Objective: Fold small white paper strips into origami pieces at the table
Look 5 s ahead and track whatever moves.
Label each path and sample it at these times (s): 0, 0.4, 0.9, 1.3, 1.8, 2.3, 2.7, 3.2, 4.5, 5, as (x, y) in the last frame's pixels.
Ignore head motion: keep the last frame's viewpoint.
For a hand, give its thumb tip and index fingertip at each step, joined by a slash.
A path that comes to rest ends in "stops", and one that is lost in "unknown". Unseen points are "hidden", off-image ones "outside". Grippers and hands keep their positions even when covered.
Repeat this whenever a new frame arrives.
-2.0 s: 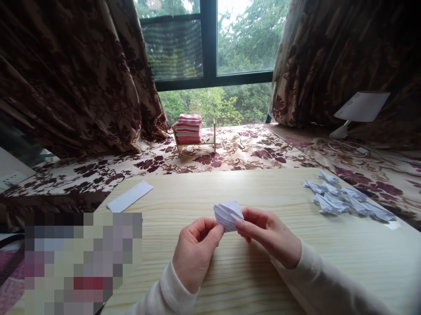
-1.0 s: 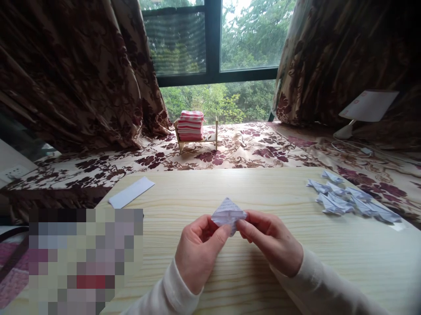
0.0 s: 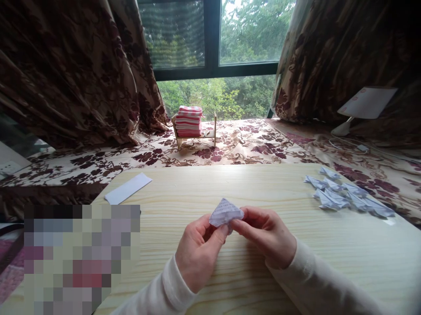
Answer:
small white folded origami paper: (226, 214) (229, 222) (229, 230) (233, 232) (228, 225) (229, 225) (227, 227) (231, 223) (228, 227) (217, 222)
left hand: (232, 226)/(236, 231) (233, 229)/(234, 235) (227, 220)/(228, 232) (229, 223)/(231, 236) (222, 217)/(223, 228) (222, 217)/(224, 236) (232, 227)/(236, 234) (223, 222)/(229, 237) (228, 217)/(227, 221) (218, 212)/(220, 214)
right hand: (231, 223)/(234, 231) (235, 212)/(235, 226) (232, 219)/(234, 235) (233, 219)/(234, 230) (232, 218)/(232, 229) (236, 216)/(247, 239) (235, 219)/(243, 242) (238, 216)/(244, 239) (238, 214)/(235, 230) (236, 228)/(224, 215)

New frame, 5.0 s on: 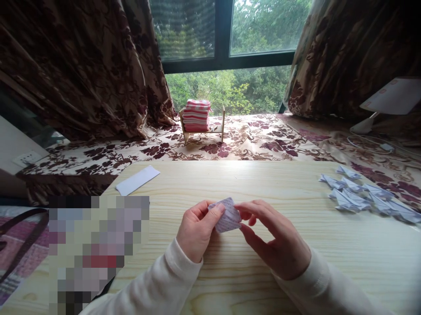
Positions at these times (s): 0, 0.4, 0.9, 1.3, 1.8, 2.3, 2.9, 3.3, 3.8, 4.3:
small white folded origami paper: (226, 215) (228, 219) (228, 220) (231, 222) (233, 223) (232, 224) (229, 219) (229, 217) (232, 223) (232, 226)
left hand: (227, 205)/(229, 208) (232, 209)/(236, 214) (233, 210)/(239, 214) (235, 213)/(243, 217) (243, 220)/(246, 222) (240, 221)/(245, 222) (237, 219)/(240, 221) (243, 222)/(242, 223) (244, 229)/(244, 234) (246, 229)/(242, 240)
right hand: (246, 223)/(234, 209) (248, 222)/(234, 212) (245, 223)/(234, 220) (244, 221)/(241, 224) (242, 218)/(243, 222) (242, 218)/(244, 224) (243, 214)/(246, 230) (240, 218)/(240, 219) (242, 224)/(236, 216) (249, 223)/(244, 228)

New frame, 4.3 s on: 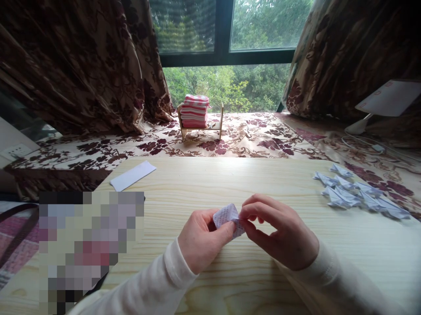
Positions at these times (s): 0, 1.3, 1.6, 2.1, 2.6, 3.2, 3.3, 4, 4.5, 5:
small white folded origami paper: (228, 220) (228, 220) (226, 222) (226, 219) (226, 220) (229, 222) (230, 223) (232, 231) (232, 225) (230, 218)
left hand: (242, 224)/(237, 234) (236, 215)/(233, 231) (235, 215)/(231, 231) (231, 216)/(235, 233) (233, 216)/(236, 235) (239, 219)/(239, 228) (241, 221)/(240, 230) (242, 226)/(240, 241) (236, 214)/(238, 226) (240, 214)/(239, 215)
right hand: (245, 218)/(240, 223) (243, 220)/(235, 224) (245, 219)/(232, 221) (238, 217)/(236, 220) (239, 215)/(240, 229) (239, 215)/(243, 231) (238, 216)/(244, 232) (240, 210)/(250, 236) (241, 209)/(252, 231) (237, 214)/(238, 225)

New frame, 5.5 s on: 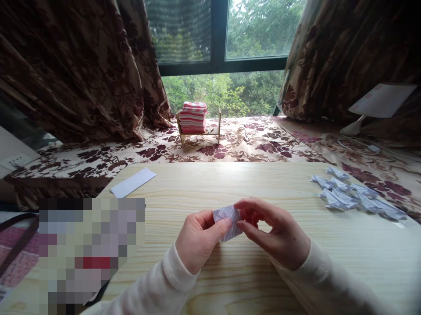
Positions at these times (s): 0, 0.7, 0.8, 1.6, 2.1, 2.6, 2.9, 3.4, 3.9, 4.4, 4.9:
small white folded origami paper: (228, 222) (226, 225) (226, 224) (224, 225) (222, 223) (224, 223) (228, 231) (220, 215) (221, 216) (223, 218) (221, 220)
left hand: (240, 220)/(240, 218) (236, 226)/(237, 233) (235, 225)/(237, 230) (232, 222)/(233, 230) (229, 218)/(232, 229) (229, 220)/(235, 231) (235, 227)/(236, 241) (223, 209)/(226, 214) (228, 211)/(229, 212) (229, 210)/(231, 210) (223, 207)/(228, 210)
right hand: (241, 221)/(236, 209) (243, 224)/(234, 225) (244, 223)/(234, 225) (243, 224)/(227, 223) (240, 224)/(232, 221) (236, 221)/(236, 224) (235, 223)/(238, 234) (243, 220)/(236, 213) (239, 225)/(230, 216) (239, 227)/(232, 212) (239, 227)/(226, 212)

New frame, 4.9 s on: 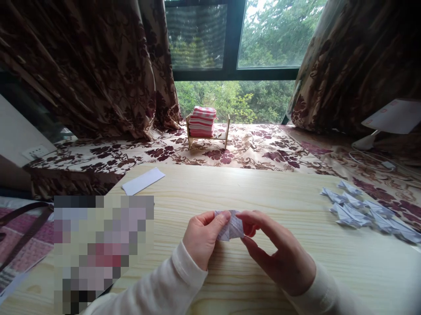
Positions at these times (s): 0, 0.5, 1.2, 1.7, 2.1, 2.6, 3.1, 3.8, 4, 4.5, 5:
small white folded origami paper: (230, 225) (229, 226) (234, 229) (235, 230) (235, 235) (238, 241) (237, 238) (237, 238) (238, 239) (240, 240) (239, 235)
left hand: (233, 212)/(237, 215) (235, 214)/(238, 219) (244, 223)/(248, 227) (246, 230)/(246, 241) (242, 233)/(245, 244) (246, 241)/(244, 252) (245, 236)/(245, 244) (244, 234)/(246, 247) (245, 234)/(249, 248) (246, 236)/(246, 258) (246, 230)/(251, 243)
right hand: (248, 234)/(236, 217) (249, 233)/(237, 231) (248, 227)/(243, 229) (246, 226)/(245, 233) (256, 224)/(245, 216) (256, 233)/(241, 232) (253, 232)/(242, 231) (254, 229)/(241, 228) (253, 222)/(243, 220) (244, 228)/(246, 241) (245, 225)/(249, 239)

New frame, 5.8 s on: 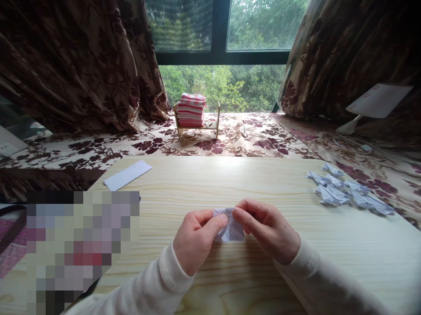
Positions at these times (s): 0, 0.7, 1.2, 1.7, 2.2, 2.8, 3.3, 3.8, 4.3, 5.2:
small white folded origami paper: (228, 225) (232, 233) (228, 221) (225, 217) (225, 206) (222, 210) (217, 209) (218, 212) (218, 215) (220, 217)
left hand: (231, 215)/(238, 231) (239, 224)/(234, 240) (234, 216)/(241, 226) (232, 213)/(239, 216) (232, 214)/(232, 218) (227, 208)/(233, 212) (224, 204)/(228, 206) (226, 207)/(230, 214) (227, 208)/(230, 217) (226, 214)/(227, 225)
right hand: (232, 210)/(238, 227) (231, 215)/(234, 228) (239, 204)/(244, 226) (239, 204)/(246, 227) (239, 201)/(240, 215) (233, 208)/(230, 219) (230, 222)/(227, 204) (238, 215)/(228, 210) (237, 216)/(227, 215) (235, 216)/(233, 223)

